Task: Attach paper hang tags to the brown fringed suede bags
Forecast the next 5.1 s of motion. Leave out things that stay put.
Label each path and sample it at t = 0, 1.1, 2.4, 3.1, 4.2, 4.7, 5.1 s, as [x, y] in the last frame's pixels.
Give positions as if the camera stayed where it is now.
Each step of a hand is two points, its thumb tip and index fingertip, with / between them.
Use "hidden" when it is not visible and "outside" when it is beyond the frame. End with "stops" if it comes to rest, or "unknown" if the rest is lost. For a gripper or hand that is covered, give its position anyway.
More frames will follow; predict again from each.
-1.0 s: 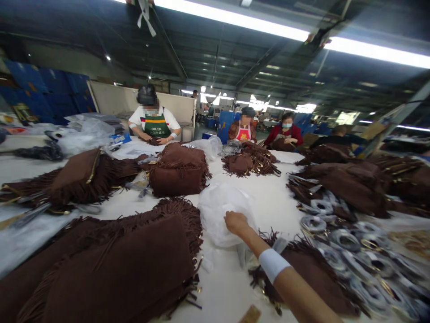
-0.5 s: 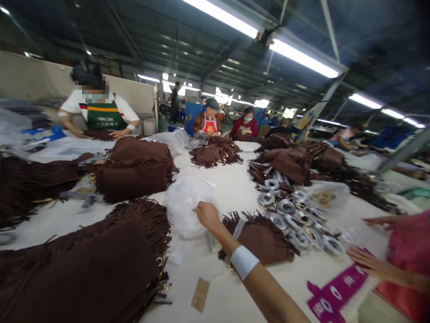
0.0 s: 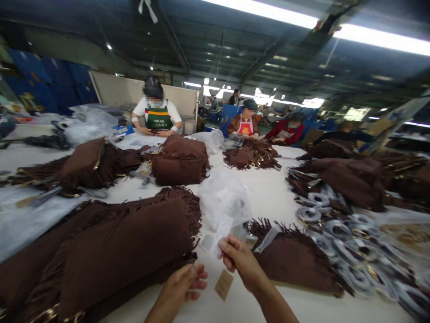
small clear plastic sleeve: [212, 243] [172, 298] outside outside outside outside outside
left hand: [195, 263]/[203, 271] [179, 302]/[175, 313] outside outside outside outside outside

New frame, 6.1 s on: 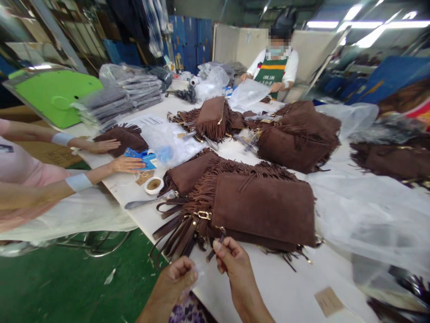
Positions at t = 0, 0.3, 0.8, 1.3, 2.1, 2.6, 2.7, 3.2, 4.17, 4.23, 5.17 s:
brown fringed suede bag: [261, 207] [261, 207] [261, 207] [261, 207] [261, 207] [261, 207] [261, 207] [261, 207] [259, 218] stops
small clear plastic sleeve: [196, 273] [193, 276] [197, 270] [201, 276] [206, 268] [213, 261] [214, 260] [216, 257] [209, 260] [208, 260] [213, 263]
left hand: [198, 270]/[193, 274] [195, 266]/[193, 276] [196, 260]/[197, 280] [205, 271]/[203, 281] [207, 268]/[204, 279] [217, 257]/[216, 261] [217, 255]/[216, 259] [219, 251]/[218, 259] [209, 249]/[210, 248] [208, 248]/[210, 247] [216, 243]/[217, 246]
right hand: [215, 243]/[222, 254] [216, 242]/[221, 254] [217, 242]/[222, 254] [222, 243]/[225, 255] [222, 243]/[225, 254] [221, 243]/[222, 254] [224, 237]/[220, 250] [222, 236]/[219, 250] [218, 251]/[214, 252] [218, 251]/[213, 251] [222, 249]/[219, 250]

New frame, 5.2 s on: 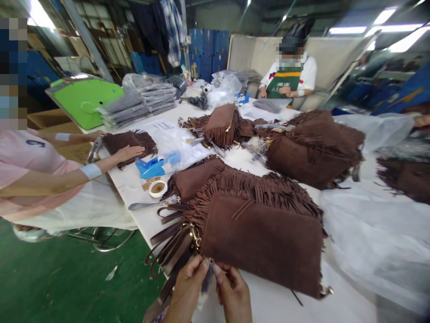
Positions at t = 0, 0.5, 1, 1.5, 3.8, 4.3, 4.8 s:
left hand: [211, 260]/[213, 263] [204, 266]/[209, 262] [212, 263]/[212, 268] [210, 261]/[208, 266] unknown
right hand: [217, 268]/[215, 268] [215, 263]/[212, 266] [218, 265]/[216, 267] [216, 265]/[213, 266] outside outside outside

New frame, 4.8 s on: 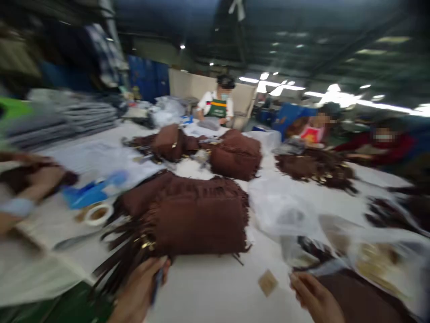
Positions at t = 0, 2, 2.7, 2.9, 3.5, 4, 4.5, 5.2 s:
brown fringed suede bag: [200, 220] [186, 221] [186, 221] [183, 221] [179, 220] [185, 222] [185, 223] [187, 224]
small clear plastic sleeve: hidden [149, 289] [149, 288] [146, 290] [142, 298] [150, 297] stops
right hand: [282, 271]/[284, 282] [167, 265]/[160, 270] [166, 265]/[161, 266] [168, 268]/[159, 267] [164, 274]/[158, 275] [169, 272]/[167, 279] [167, 280]/[165, 277] [153, 275]/[159, 280]

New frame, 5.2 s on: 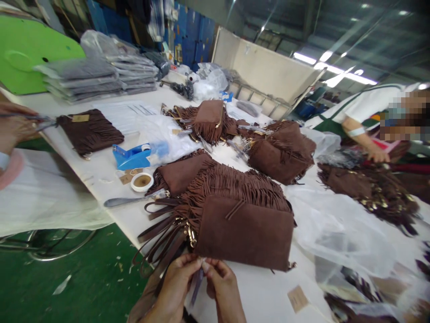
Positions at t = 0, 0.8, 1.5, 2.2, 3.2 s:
brown fringed suede bag: [245, 225] [254, 234] [249, 231] [238, 232] [255, 237]
small clear plastic sleeve: [198, 282] [203, 282] [204, 288] [200, 290] [209, 298]
left hand: [204, 260]/[201, 258] [210, 261]/[206, 261] [210, 269]/[205, 268] [207, 272]/[206, 264] [209, 271]/[202, 270]
right hand: [204, 262]/[203, 265] [208, 265]/[212, 277] [209, 282]/[205, 274] [205, 285]/[202, 276] [211, 288]/[204, 278]

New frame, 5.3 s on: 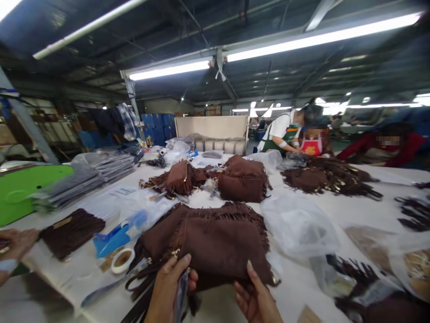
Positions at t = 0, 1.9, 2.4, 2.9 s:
brown fringed suede bag: [222, 249] hidden [223, 235] [215, 236]
small clear plastic sleeve: [181, 294] hidden [207, 290] [207, 290]

